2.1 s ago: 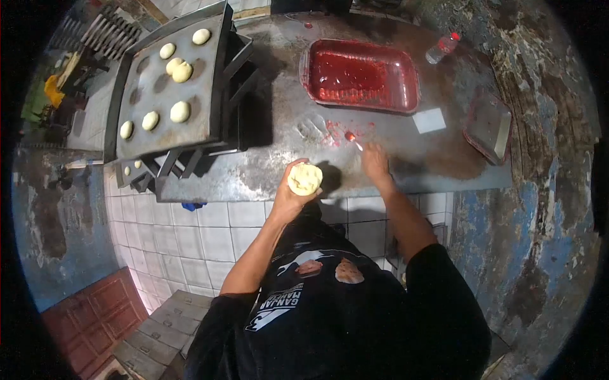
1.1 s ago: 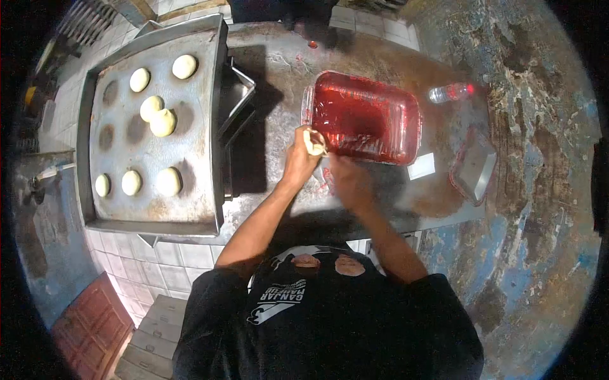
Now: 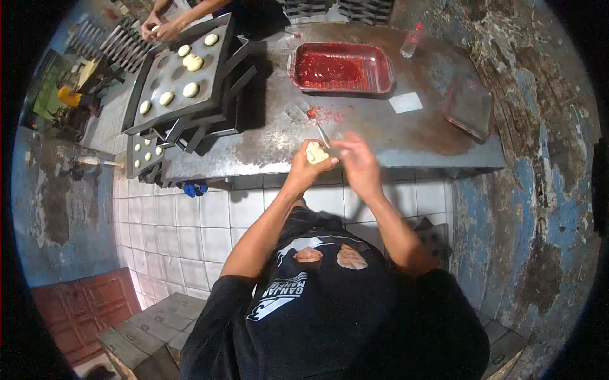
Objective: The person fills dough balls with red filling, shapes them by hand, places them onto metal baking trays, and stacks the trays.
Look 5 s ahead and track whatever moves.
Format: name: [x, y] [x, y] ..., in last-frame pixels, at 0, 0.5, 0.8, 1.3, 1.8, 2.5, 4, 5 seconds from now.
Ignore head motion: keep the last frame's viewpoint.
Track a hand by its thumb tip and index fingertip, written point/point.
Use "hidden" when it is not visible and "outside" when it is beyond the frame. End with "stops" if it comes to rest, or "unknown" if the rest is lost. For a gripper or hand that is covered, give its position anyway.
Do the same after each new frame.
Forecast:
metal spoon: [320, 129] [320, 129] [320, 129] [320, 129] hidden hidden [310, 116] [331, 104]
dough ball: [316, 153] [292, 178] [250, 170] [183, 125] [147, 83] [154, 82] stops
dough ball: [195, 65] [195, 65] [195, 65] [195, 65] [195, 65] [194, 65] [277, 120] [260, 130]
left hand: [333, 160]/[325, 148] [308, 179]/[300, 156] [262, 166]/[258, 150] [158, 126]/[173, 108] [124, 153]/[124, 145] [123, 141]/[125, 134] [290, 126]/[283, 109] [272, 132]/[266, 126]
right hand: [339, 155]/[339, 138] [301, 175]/[297, 161] [265, 158]/[260, 137] [170, 128]/[181, 123] [139, 84]/[143, 73] [189, 64]/[198, 61] [317, 127]/[320, 125] [337, 119]/[335, 118]

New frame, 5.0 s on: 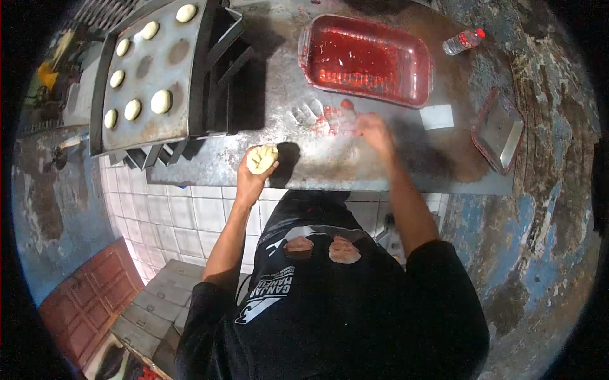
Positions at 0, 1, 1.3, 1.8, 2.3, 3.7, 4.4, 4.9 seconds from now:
metal spoon: [352, 111] [339, 79] [337, 80] [317, 83] [374, 89] hidden hidden hidden
dough ball: [262, 159] [274, 97] [277, 87] [301, 77] [274, 99] [326, 174] [297, 223] [265, 228]
left hand: [277, 164]/[269, 151] [285, 98]/[278, 86] [289, 88]/[281, 76] [312, 78]/[297, 65] [280, 106]/[277, 94] [342, 191]/[335, 166] [316, 232]/[320, 225] [265, 249]/[267, 226]
right hand: [357, 130]/[354, 128] [337, 78]/[343, 82] [338, 80]/[344, 81] [325, 92]/[322, 82] [378, 80]/[383, 83] [343, 176]/[348, 155] [321, 234]/[321, 221] [273, 231]/[290, 202]

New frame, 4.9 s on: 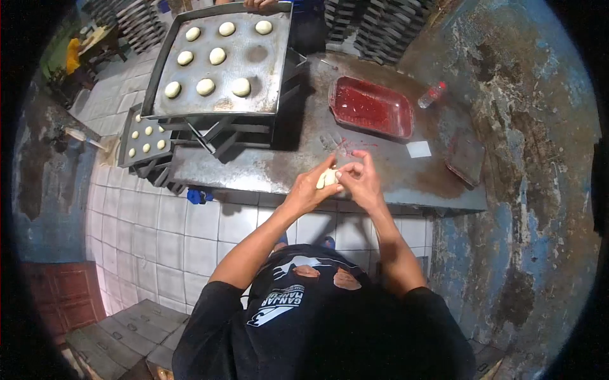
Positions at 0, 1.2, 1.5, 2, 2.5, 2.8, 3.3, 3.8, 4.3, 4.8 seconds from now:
dough ball: [327, 179] [288, 174] [259, 128] [253, 58] stops
left hand: [338, 179]/[337, 166] [312, 172]/[301, 145] [232, 117]/[251, 104] [176, 96]/[171, 82] [157, 114]/[150, 96] [186, 106]/[176, 80] [230, 113]/[226, 89] [229, 115]/[224, 89] [147, 102]/[146, 84] [152, 108]/[155, 101]
right hand: [338, 174]/[351, 154] [308, 155]/[300, 133] [248, 138]/[255, 119] [242, 60]/[253, 53] [232, 45]/[243, 45] [253, 16]/[253, 23] [365, 171]/[372, 159] [357, 153]/[362, 146] [224, 68]/[233, 57] [271, 90]/[290, 80]

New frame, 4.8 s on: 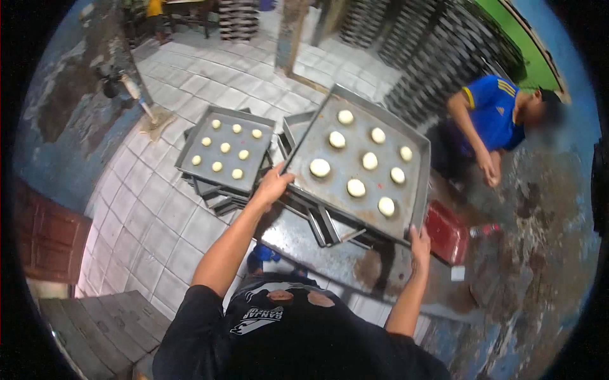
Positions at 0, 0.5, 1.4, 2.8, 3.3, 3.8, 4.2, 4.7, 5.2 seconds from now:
metal spoon: [407, 284] [407, 284] [407, 284] [407, 284] [407, 284] [405, 282] [447, 246] [435, 243] [435, 245]
metal baking tray: [362, 161] [281, 148] [219, 142] [232, 159] stops
dough ball: [337, 140] [249, 123] [195, 144] [201, 158] [201, 158] hidden hidden hidden hidden
dough ball: [398, 175] [327, 144] [236, 128] [242, 136] [242, 136] hidden hidden hidden hidden
dough ball: hidden hidden hidden [355, 330] [369, 324] [425, 262] [428, 254] [428, 261] [424, 258]
left hand: [294, 177]/[291, 162] [196, 172]/[197, 153] [191, 182]/[186, 176] [370, 329]/[361, 335] [372, 327]/[380, 325] [431, 273]/[432, 261] [437, 263]/[431, 247] [436, 265]/[429, 256] [430, 262]/[428, 252]
right hand: [413, 225]/[425, 217] [343, 212]/[356, 198] [265, 144]/[268, 149] [355, 340]/[362, 333] [379, 329]/[386, 323] [416, 288]/[417, 287] [454, 250]/[453, 249] [449, 245]/[446, 247] [451, 248]/[449, 251]

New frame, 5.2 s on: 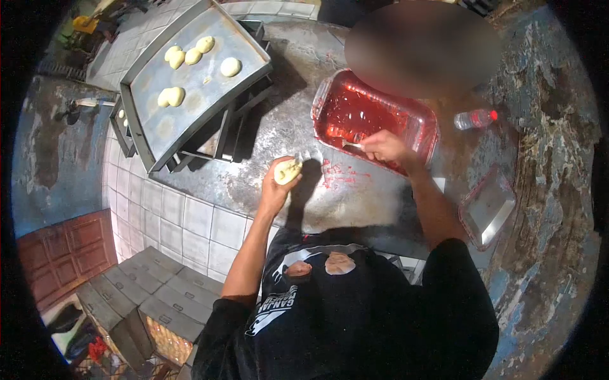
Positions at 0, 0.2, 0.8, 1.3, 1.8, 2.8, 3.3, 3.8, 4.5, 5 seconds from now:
metal spoon: [352, 144] [333, 147] [314, 187] stops
dough ball: [287, 171] [303, 151] [296, 176] [310, 206] [280, 223] [153, 128] [163, 126] stops
dough ball: [176, 96] [176, 96] [176, 96] [176, 96] [176, 96] [176, 96] [176, 96] [197, 121] [322, 256] [293, 235]
left hand: [300, 178]/[293, 160] [315, 157]/[305, 143] [298, 193]/[300, 170] [319, 212]/[321, 198] [295, 236]/[296, 216] [123, 175]/[118, 163] [114, 152]/[112, 139] [161, 121]/[177, 114] [316, 257]/[330, 260] [302, 250]/[306, 239]
right hand: [364, 149]/[365, 156] [346, 162]/[340, 159] [310, 183]/[319, 169] [323, 219]/[335, 205] [305, 237]/[324, 197] [140, 137]/[142, 119] [141, 93]/[151, 93] [170, 141]/[172, 126] [323, 286]/[324, 272] [325, 229]/[327, 224]

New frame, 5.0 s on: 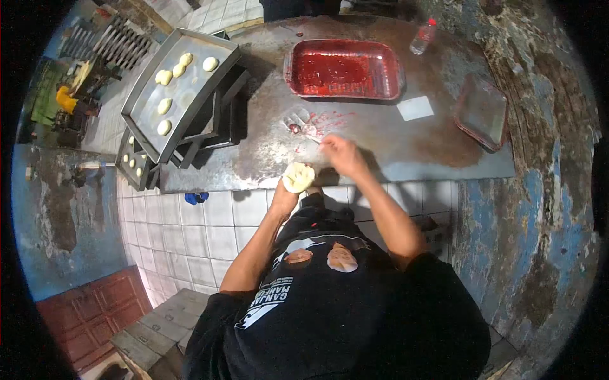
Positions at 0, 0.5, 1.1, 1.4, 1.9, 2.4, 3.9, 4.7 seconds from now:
metal spoon: [306, 135] [317, 152] [323, 139] [341, 94] [320, 94] [338, 130] [340, 139] hidden
dough ball: [299, 177] [265, 127] [268, 110] [279, 107] [281, 106] [305, 117] [324, 203] [281, 166]
left hand: [308, 178]/[310, 169] [274, 123]/[268, 112] [278, 105]/[271, 90] [285, 101]/[278, 89] [285, 99]/[279, 91] [307, 118]/[300, 107] [335, 193]/[335, 197] [267, 158]/[282, 146]
right hand: [322, 149]/[323, 147] [321, 143]/[324, 141] [330, 135]/[329, 133] [338, 81]/[341, 83] [319, 80]/[321, 88] [341, 134]/[340, 126] [379, 158]/[378, 155] [286, 164]/[283, 136]

